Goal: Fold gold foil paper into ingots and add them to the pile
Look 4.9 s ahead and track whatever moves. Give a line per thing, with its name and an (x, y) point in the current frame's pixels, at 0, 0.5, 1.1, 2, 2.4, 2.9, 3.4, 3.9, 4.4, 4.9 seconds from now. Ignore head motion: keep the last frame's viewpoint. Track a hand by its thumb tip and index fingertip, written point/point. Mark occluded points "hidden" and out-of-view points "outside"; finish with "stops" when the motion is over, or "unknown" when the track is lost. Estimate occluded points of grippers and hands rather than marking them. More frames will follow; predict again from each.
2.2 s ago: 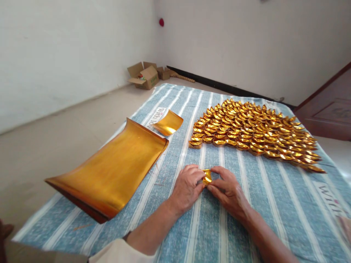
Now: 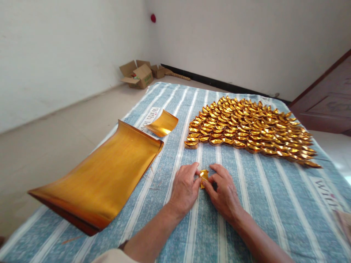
left hand: (197, 179)/(201, 165) (197, 179)/(201, 166) (197, 179)/(201, 166) (197, 179)/(201, 166) (198, 178)/(201, 166) (198, 178)/(202, 167) (197, 179)/(202, 169) (197, 179)/(201, 168) (196, 177)/(202, 168) (199, 179)/(202, 176)

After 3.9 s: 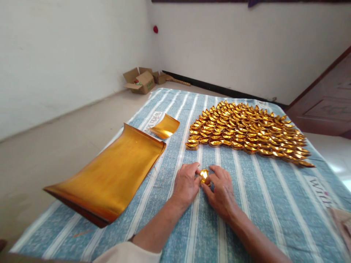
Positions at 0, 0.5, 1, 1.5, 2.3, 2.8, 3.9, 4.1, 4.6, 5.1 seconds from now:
left hand: (198, 178)/(202, 168) (197, 177)/(202, 168) (199, 178)/(202, 175) (207, 176)/(209, 174) (207, 172)/(208, 172) (209, 174)/(211, 174) (211, 175)/(213, 176) (212, 176)/(213, 176) (209, 174)/(209, 174) (206, 171)/(205, 174)
right hand: (204, 183)/(207, 185) (202, 184)/(206, 181) (205, 183)/(206, 182) (207, 180)/(209, 185) (211, 178)/(213, 185) (212, 177)/(213, 183) (209, 179)/(207, 183) (209, 180)/(208, 185) (211, 179)/(210, 177) (213, 176)/(214, 172)

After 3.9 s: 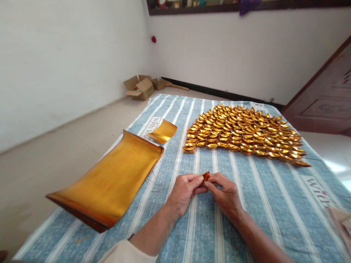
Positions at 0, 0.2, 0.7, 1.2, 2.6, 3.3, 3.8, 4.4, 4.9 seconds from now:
left hand: (206, 177)/(209, 179) (208, 179)/(209, 179) (205, 177)/(206, 177) (202, 174)/(202, 177) (205, 176)/(207, 176) (202, 177)/(204, 178) (202, 177)/(203, 178) (202, 176)/(206, 175) (202, 177)/(206, 175)
right hand: (206, 182)/(204, 186) (205, 182)/(205, 188) (208, 181)/(207, 179) (209, 179)/(210, 175) (208, 182)/(208, 174) (205, 187)/(204, 174) (205, 188)/(202, 174) (208, 188)/(201, 182) (208, 188)/(202, 185)

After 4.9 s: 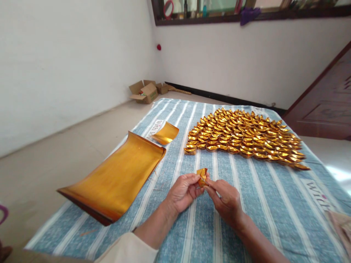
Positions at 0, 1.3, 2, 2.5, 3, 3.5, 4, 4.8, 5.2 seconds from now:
folded gold foil ingot: (202, 177) (206, 178) (205, 177) (205, 177) (205, 177) (208, 182) (210, 186) stops
left hand: (201, 177)/(205, 175) (202, 178)/(205, 175) (204, 178)/(204, 180) (205, 180)/(204, 180) (205, 180)/(204, 181) (208, 184)/(209, 185) (211, 188)/(209, 190) (211, 189)/(208, 191) (210, 187)/(210, 188)
right hand: (207, 187)/(202, 185) (214, 183)/(209, 181) (212, 187)/(206, 181) (211, 187)/(205, 182) (211, 185)/(207, 187) (218, 177)/(216, 172) (216, 180)/(212, 180) stops

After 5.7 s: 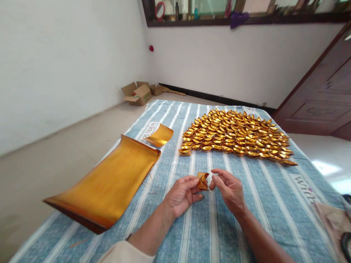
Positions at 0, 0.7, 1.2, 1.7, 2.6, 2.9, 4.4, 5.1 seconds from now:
folded gold foil ingot: (203, 180) (189, 174) (188, 172) (189, 182) (185, 175) (189, 172) (194, 151) (194, 151)
left hand: (200, 180)/(201, 180) (191, 175)/(189, 175) (188, 175)/(187, 173) (188, 176)/(191, 175) (188, 177)/(187, 171) (187, 172)/(190, 171) stops
right hand: (213, 178)/(210, 173) (198, 179)/(199, 174) (197, 174)/(199, 175) (198, 180)/(194, 183) (192, 169)/(193, 169) (194, 171)/(193, 165) (202, 153)/(200, 157) (201, 153)/(199, 156)

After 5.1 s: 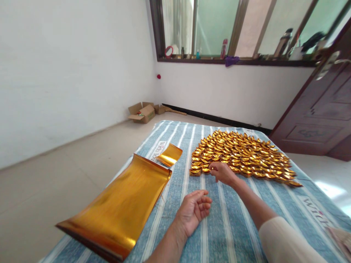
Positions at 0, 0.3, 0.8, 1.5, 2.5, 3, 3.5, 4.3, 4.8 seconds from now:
small gold foil sheet with white back: (171, 155) (171, 155) (171, 155) (171, 155) (171, 155) (171, 155) (171, 155) (169, 155) (203, 162)
left hand: (205, 191)/(207, 193) (205, 191)/(207, 193) (205, 192)/(207, 193) (209, 196)/(209, 195) (213, 181)/(210, 173) (214, 179)/(213, 178) (203, 191)/(204, 188) (183, 159)/(180, 156) (197, 164)/(202, 166)
right hand: (212, 172)/(211, 175) (211, 172)/(209, 174) (213, 175)/(212, 178) (219, 199)/(217, 201) (220, 200)/(215, 199) (220, 200)/(216, 200) (220, 203)/(216, 202) (219, 203)/(216, 204) (231, 191)/(225, 184)

